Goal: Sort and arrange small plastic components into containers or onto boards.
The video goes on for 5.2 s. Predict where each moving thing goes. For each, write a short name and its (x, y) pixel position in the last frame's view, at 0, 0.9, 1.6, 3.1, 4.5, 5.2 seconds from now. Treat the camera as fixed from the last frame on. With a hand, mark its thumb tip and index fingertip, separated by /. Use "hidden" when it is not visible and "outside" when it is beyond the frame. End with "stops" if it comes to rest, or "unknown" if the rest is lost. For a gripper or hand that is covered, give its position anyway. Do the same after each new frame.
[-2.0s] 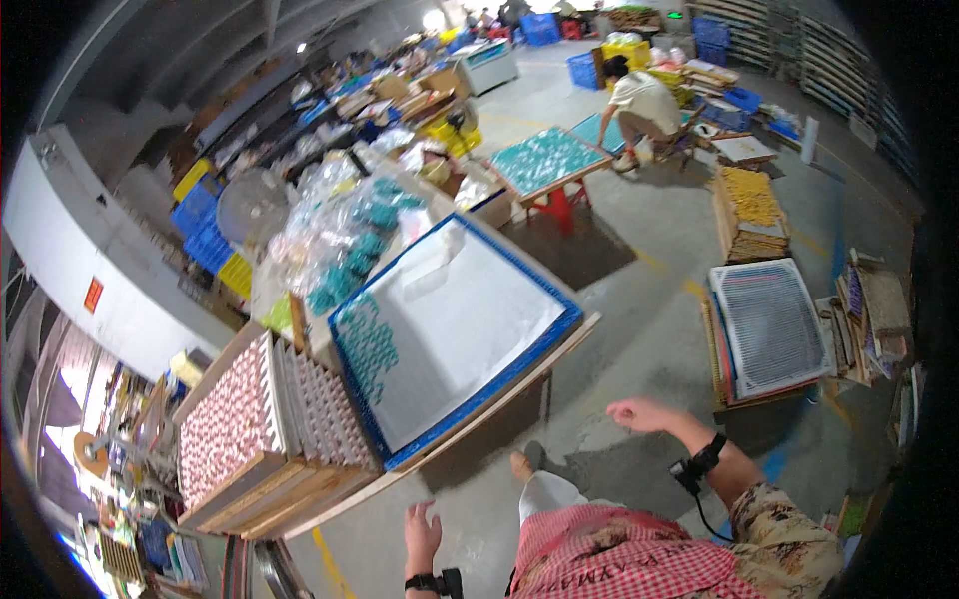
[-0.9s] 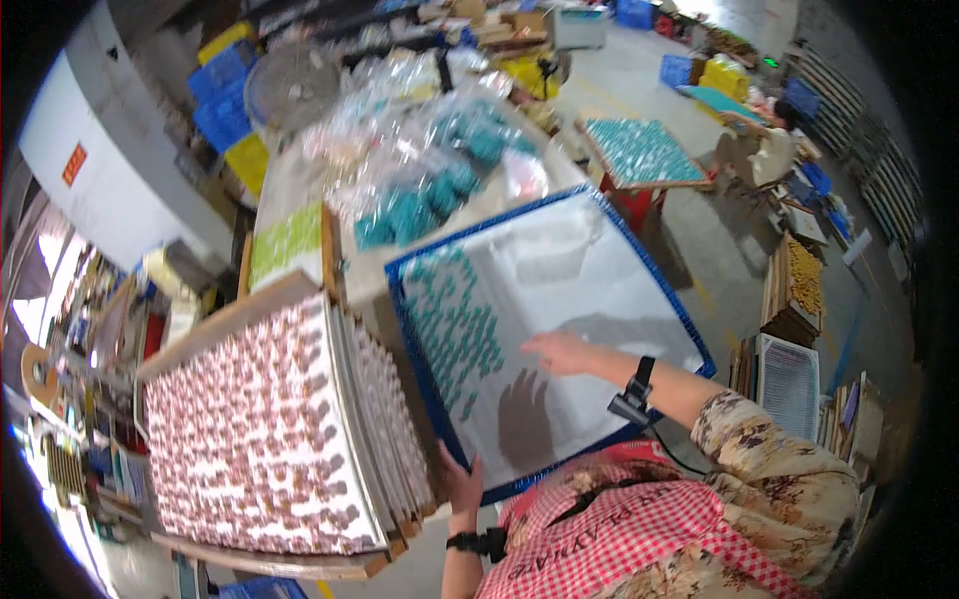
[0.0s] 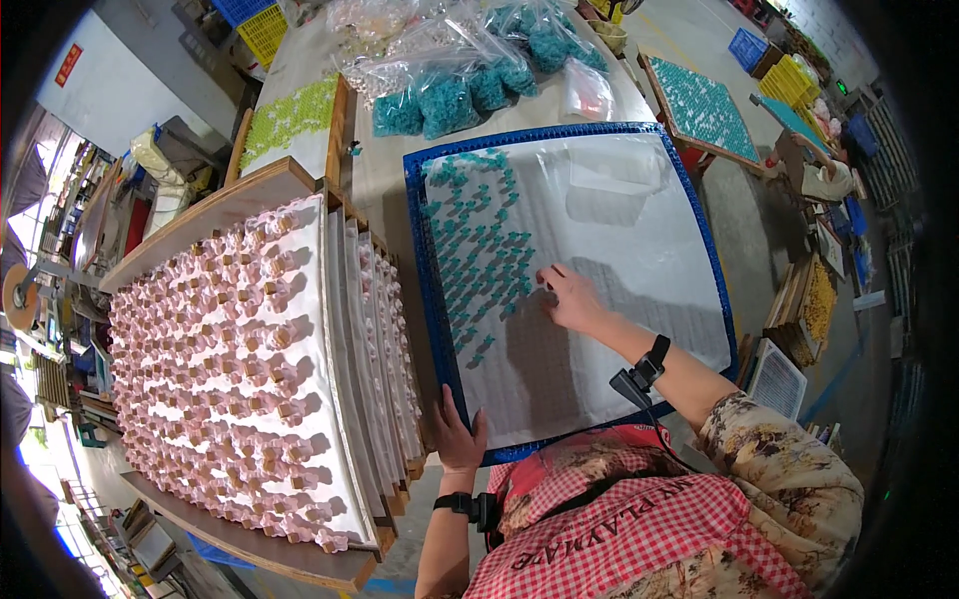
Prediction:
right hand: (544, 304)/(540, 281) (539, 296)/(528, 281) (528, 311)/(522, 292) (484, 344)/(475, 324) (520, 300)/(509, 276) (477, 299)/(479, 278)

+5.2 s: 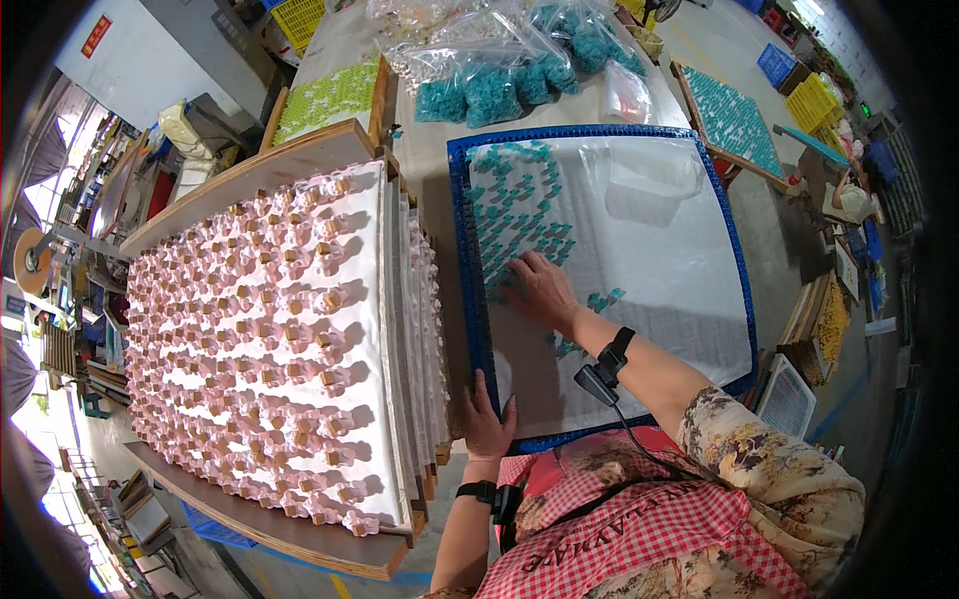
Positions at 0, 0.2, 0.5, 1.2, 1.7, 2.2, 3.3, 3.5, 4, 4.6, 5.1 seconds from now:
right hand: (511, 289)/(515, 268) (516, 294)/(515, 276) (502, 306)/(497, 289) (490, 293)/(499, 275) (501, 300)/(496, 283) (559, 270)/(568, 250) (533, 271)/(532, 250) (528, 274)/(526, 254) (511, 269)/(507, 245) (489, 276)/(486, 262) (559, 241)/(559, 220)

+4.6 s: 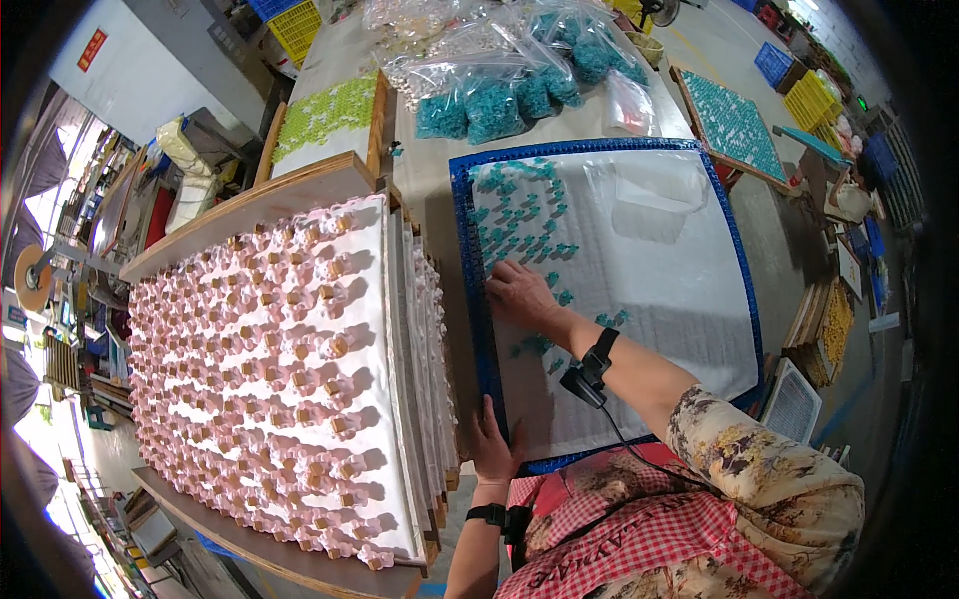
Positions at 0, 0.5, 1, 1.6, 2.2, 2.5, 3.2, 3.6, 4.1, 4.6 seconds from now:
small teal plastic pieces: (521, 243) (521, 244) (521, 244) (521, 254) (517, 254) (525, 254) (527, 261) stops
left hand: (523, 423)/(486, 397) (519, 425)/(483, 400) (518, 427)/(482, 401) (519, 426)/(485, 401) (520, 431)/(485, 404) (525, 428)/(487, 402) (520, 430)/(482, 405) (518, 432)/(482, 406) (520, 438)/(481, 413) (521, 441)/(481, 416)
right hand: (494, 298)/(491, 284) (565, 261)/(564, 241) (549, 261)/(542, 234) (525, 267)/(525, 244) (505, 269)/(504, 249) (492, 272)/(489, 255) (555, 235)/(556, 213) (562, 210)/(564, 186) (553, 184)/(552, 164) (543, 184)/(539, 164)

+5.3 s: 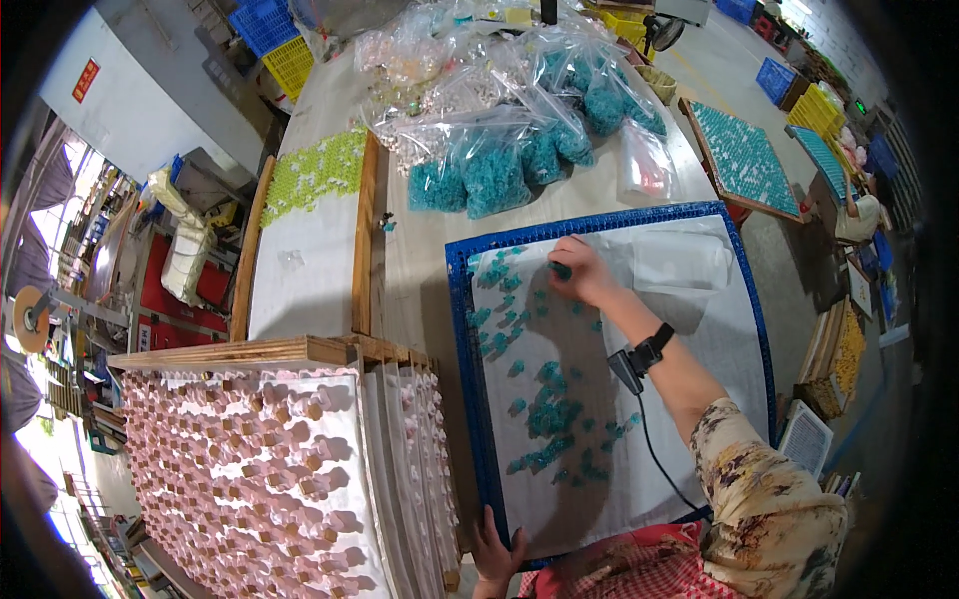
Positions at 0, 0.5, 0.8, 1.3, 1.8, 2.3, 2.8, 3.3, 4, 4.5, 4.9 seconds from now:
small teal plastic pieces: (532, 367) (537, 368) (535, 379) (542, 382) (547, 383) (551, 388) stops
right hand: (555, 273)/(552, 261) (551, 302)/(545, 277) (542, 319)/(530, 299) (541, 331)/(529, 319) (524, 330)/(513, 322) (497, 350)/(490, 330) (522, 349)/(510, 337) (504, 306)/(496, 299) (494, 320)/(488, 306) (482, 332)/(477, 319) (490, 276)/(490, 270)

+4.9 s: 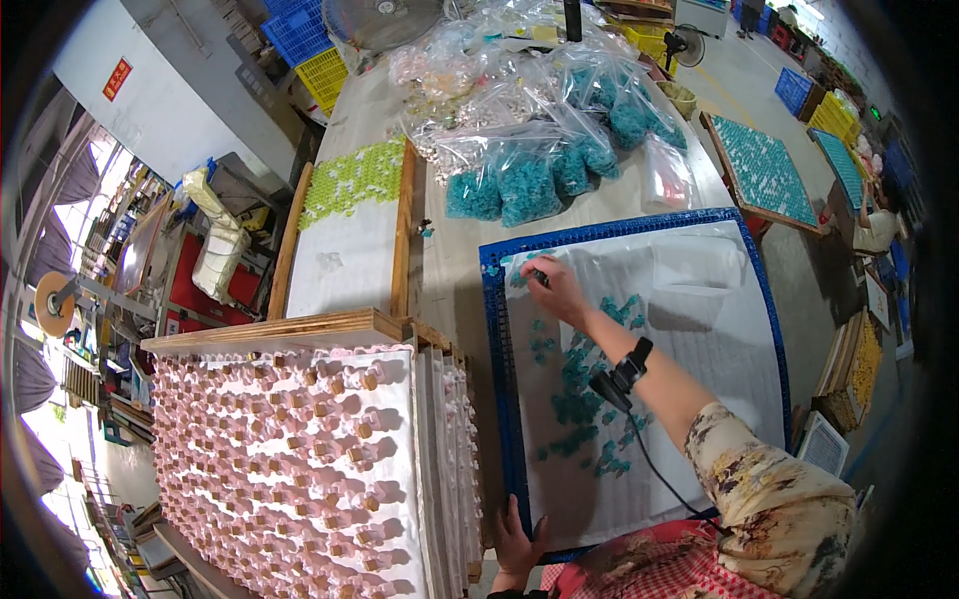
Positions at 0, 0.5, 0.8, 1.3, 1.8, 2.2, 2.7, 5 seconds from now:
small teal plastic pieces: (581, 389) (579, 393) (580, 391) (581, 389) (580, 391) (577, 391) (577, 392) (579, 332)
left hand: (548, 521)/(509, 498) (554, 523)/(516, 500) (541, 521)/(508, 500) (546, 519)/(510, 495) (548, 522)/(512, 499) (546, 522)/(511, 499) (553, 520)/(517, 498) (555, 489)/(524, 468)
right hand: (526, 280)/(526, 274) (500, 281)/(504, 275) (549, 350)/(544, 343) (543, 291)/(547, 276) (546, 261)/(534, 250) (554, 264)/(546, 252) (548, 279)/(539, 267) (594, 290)/(596, 282)

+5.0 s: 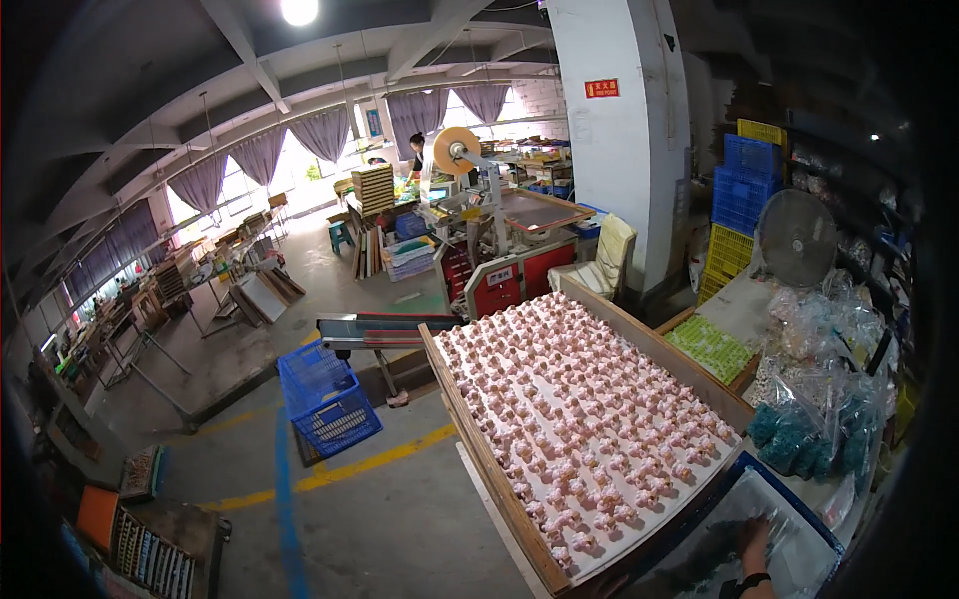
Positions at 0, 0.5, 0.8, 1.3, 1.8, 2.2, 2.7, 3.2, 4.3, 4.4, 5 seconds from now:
small teal plastic pieces: (710, 551) (690, 564) (700, 563) (697, 562) (698, 567) (698, 567) (706, 559) (703, 564) (718, 563) (719, 565) (725, 584)
left hand: outside/(623, 577) outside/(615, 575) outside/(616, 576) outside/(674, 579) outside/(657, 595) outside/(656, 598) outside/(665, 588) (654, 594)/(668, 572) (603, 598)/(621, 573) (603, 597)/(621, 573) outside/(615, 589)
right hand: (744, 534)/(749, 531) (739, 532)/(748, 519) (728, 559)/(739, 542) (731, 548)/(738, 532) (730, 473)/(733, 464) (756, 482)/(757, 479) (739, 542)/(745, 531) (717, 540)/(728, 525) (660, 597)/(661, 586) outside/(655, 592) outside

